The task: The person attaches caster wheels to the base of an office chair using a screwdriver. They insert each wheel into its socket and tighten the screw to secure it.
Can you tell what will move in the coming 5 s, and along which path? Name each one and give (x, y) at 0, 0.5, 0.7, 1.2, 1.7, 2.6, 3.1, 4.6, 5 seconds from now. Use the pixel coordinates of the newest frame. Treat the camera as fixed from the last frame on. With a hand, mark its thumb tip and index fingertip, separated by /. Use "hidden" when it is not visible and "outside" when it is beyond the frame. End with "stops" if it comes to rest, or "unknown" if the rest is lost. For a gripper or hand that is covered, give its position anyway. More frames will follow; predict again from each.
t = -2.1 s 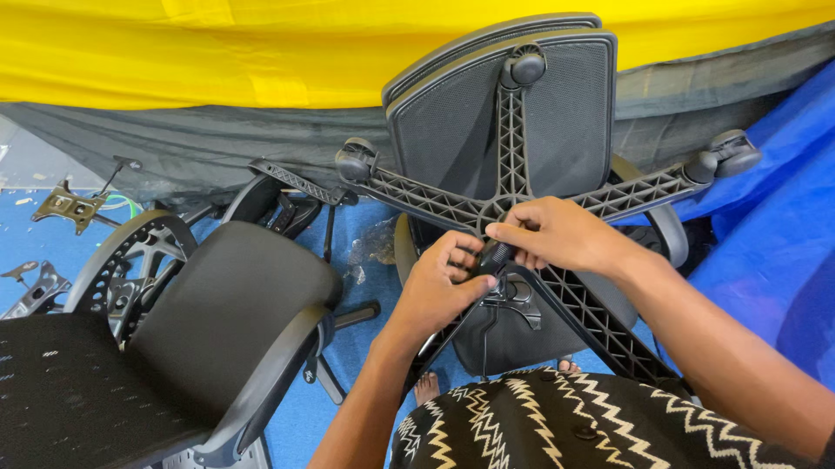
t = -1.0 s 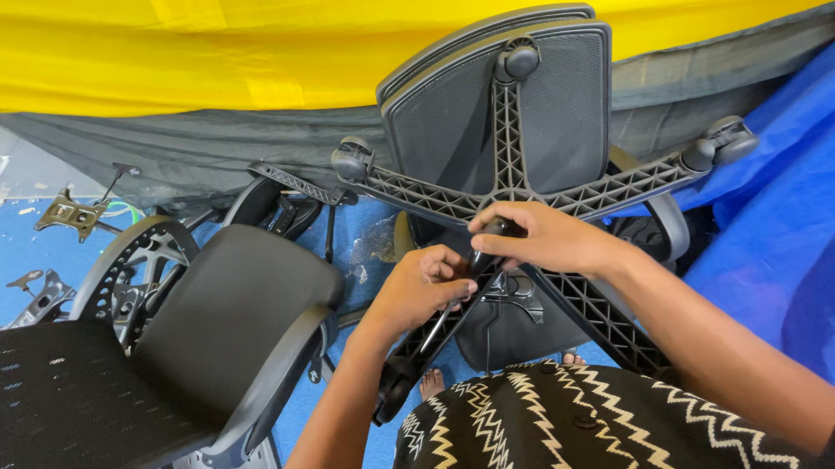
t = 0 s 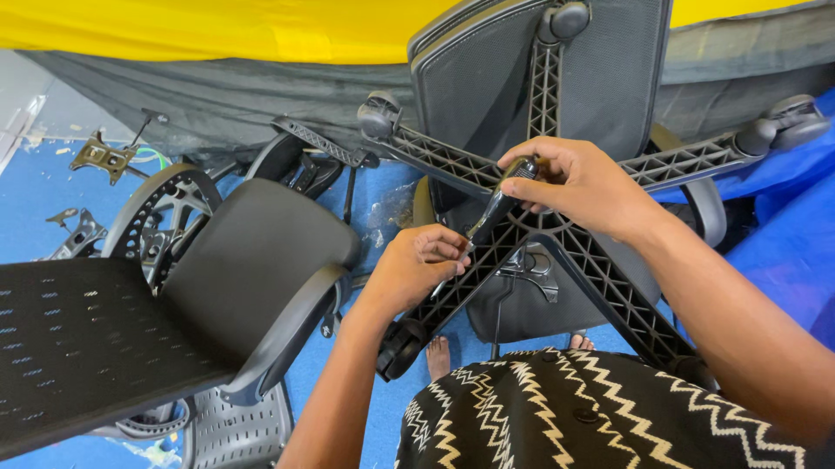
black-handled screwdriver: (487, 223) (486, 228) (485, 231) (478, 227) (477, 218) (471, 233) (493, 226) (513, 233) (506, 231)
left hand: (458, 269)/(466, 249) (457, 273)/(465, 255) (458, 280)/(465, 263) (448, 267)/(458, 251) (444, 259)/(455, 242) (455, 259)/(464, 242) (509, 242)/(520, 220) (521, 252)/(532, 239) (504, 249)/(510, 249)
right hand: (507, 190)/(501, 170) (507, 193)/(502, 175) (504, 205)/(495, 185) (504, 207)/(497, 179) (506, 200)/(502, 175) (501, 210)/(494, 196) (515, 210)/(505, 191) (544, 216)/(539, 185) (528, 218)/(521, 212)

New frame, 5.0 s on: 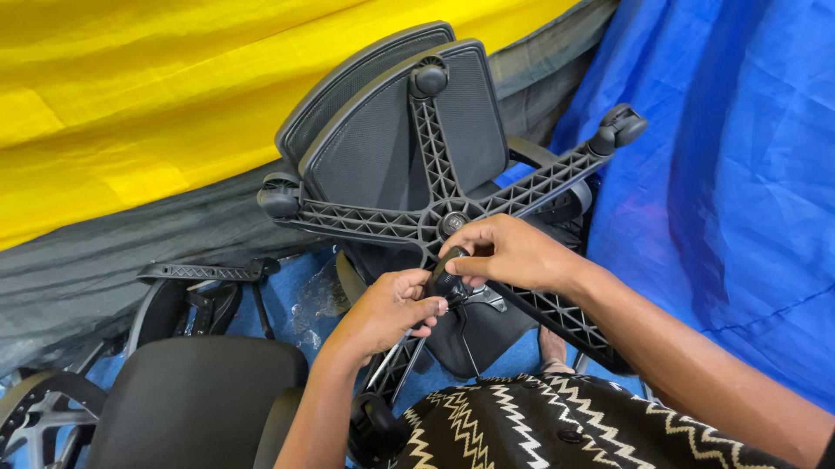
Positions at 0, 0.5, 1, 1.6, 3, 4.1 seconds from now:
black-handled screwdriver: (437, 285) (432, 284) (433, 284) (434, 269) (416, 273) (422, 269)
left hand: (443, 303)/(446, 299) (441, 303)/(444, 295) (434, 310)/(430, 278) (434, 297)/(428, 276) (407, 318)/(411, 305) (418, 323)/(415, 311)
right hand: (451, 267)/(442, 262) (452, 283)/(438, 264) (457, 277)/(445, 251) (451, 246)/(443, 215) (422, 235)/(414, 212) (435, 233)/(416, 207)

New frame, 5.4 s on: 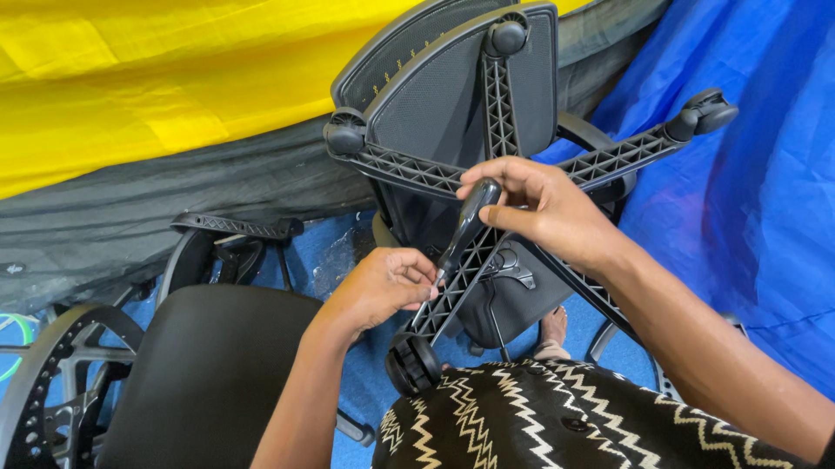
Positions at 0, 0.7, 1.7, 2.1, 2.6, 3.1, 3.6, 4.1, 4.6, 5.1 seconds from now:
left hand: (433, 293)/(437, 283) (440, 298)/(440, 290) (455, 258)/(452, 240) (455, 259)/(450, 232) (466, 251)/(461, 234) (462, 245)/(457, 230) (459, 244)/(457, 233) (461, 245)/(457, 233) (467, 244)/(460, 229) (471, 241)/(462, 218)
right hand: (484, 217)/(464, 185) (482, 223)/(461, 190) (472, 210)/(450, 179) (466, 213)/(463, 185) (481, 209)/(468, 182) (488, 210)/(468, 181) (482, 206)/(460, 191) (482, 207)/(459, 193) (481, 207)/(461, 191) (461, 210)/(464, 197)

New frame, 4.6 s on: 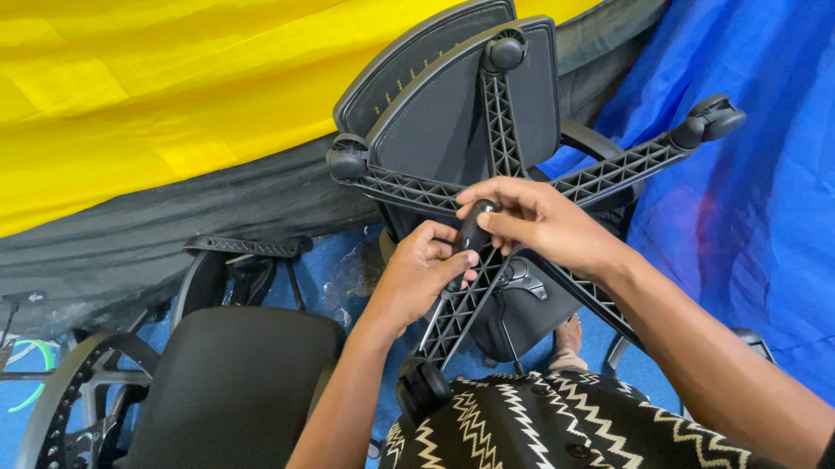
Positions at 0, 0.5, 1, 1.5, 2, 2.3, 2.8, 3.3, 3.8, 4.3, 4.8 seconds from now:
black-handled screwdriver: (465, 253) (469, 250) (465, 247) (469, 251) (465, 248) (464, 250) (466, 248) (467, 248) (468, 249) (469, 246) (471, 234)
left hand: (472, 257)/(465, 242) (476, 253)/(466, 231) (466, 253)/(462, 232) (473, 251)/(469, 236) (472, 247)/(472, 230) (487, 266)/(467, 228) (483, 258)/(463, 233) (483, 260)/(468, 236) (485, 259)/(463, 233) (481, 254)/(480, 240) (497, 242)/(477, 218)
right hand: (484, 220)/(464, 205) (465, 224)/(467, 210) (469, 217)/(464, 201) (477, 219)/(464, 201) (477, 219)/(462, 199) (464, 217)/(467, 210) (466, 216)/(476, 212) (474, 220)/(479, 210) (465, 216)/(463, 215) (474, 217)/(464, 208) (485, 200)/(471, 176)

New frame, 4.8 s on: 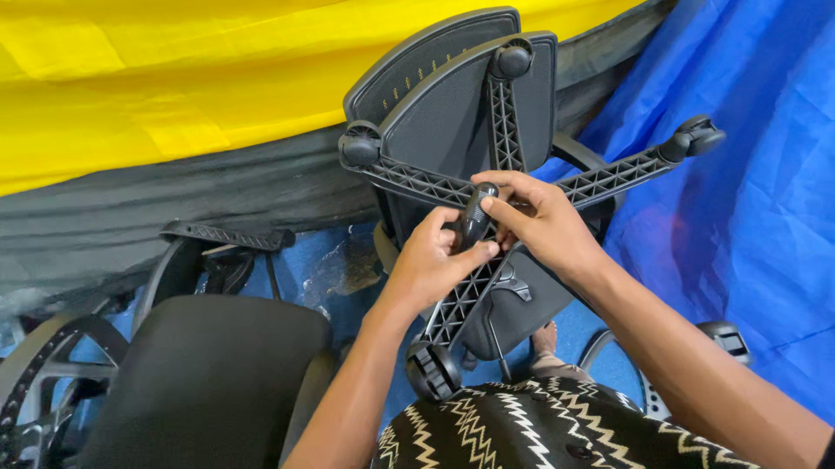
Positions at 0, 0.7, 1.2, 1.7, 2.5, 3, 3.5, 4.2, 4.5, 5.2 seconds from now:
black-handled screwdriver: (468, 237) (485, 235) (455, 253) (449, 246) (434, 243) (409, 248) (410, 263) (425, 262) (428, 286) (430, 283)
left hand: (493, 246)/(475, 222) (492, 246)/(478, 224) (462, 234)/(472, 243) (457, 261)/(449, 227) (461, 253)/(426, 224) (431, 252)/(409, 233) (415, 250)/(401, 233) (444, 255)/(423, 238) (420, 250)/(433, 258) (429, 257)/(431, 251)
right hand: (486, 204)/(473, 181) (488, 202)/(489, 202) (475, 207)/(468, 194) (460, 206)/(441, 194) (442, 194)/(469, 206) (420, 208)/(419, 214) (412, 221)/(412, 209) (421, 227)/(428, 230) (449, 227)/(418, 221) (439, 240)/(432, 233)

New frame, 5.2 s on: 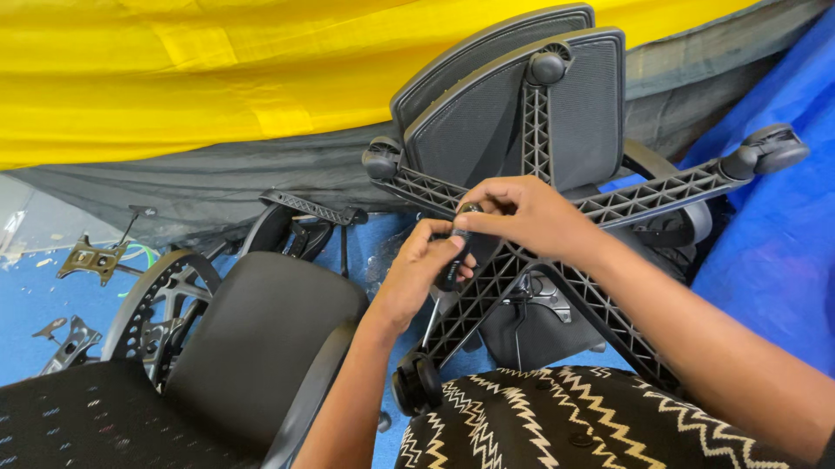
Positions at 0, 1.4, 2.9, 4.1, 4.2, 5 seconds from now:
black-handled screwdriver: (453, 263) (460, 262) (472, 273) (474, 261) (469, 273) (467, 258)
left hand: (455, 239)/(461, 235) (468, 238)/(479, 240) (488, 246)/(495, 251) (492, 262)/(486, 243) (477, 252)/(489, 245) (482, 265)/(481, 244)
right hand: (462, 224)/(460, 217) (481, 219)/(466, 211) (485, 223)/(475, 212) (479, 228)/(497, 231) (486, 234)/(481, 222) (478, 230)/(511, 231)

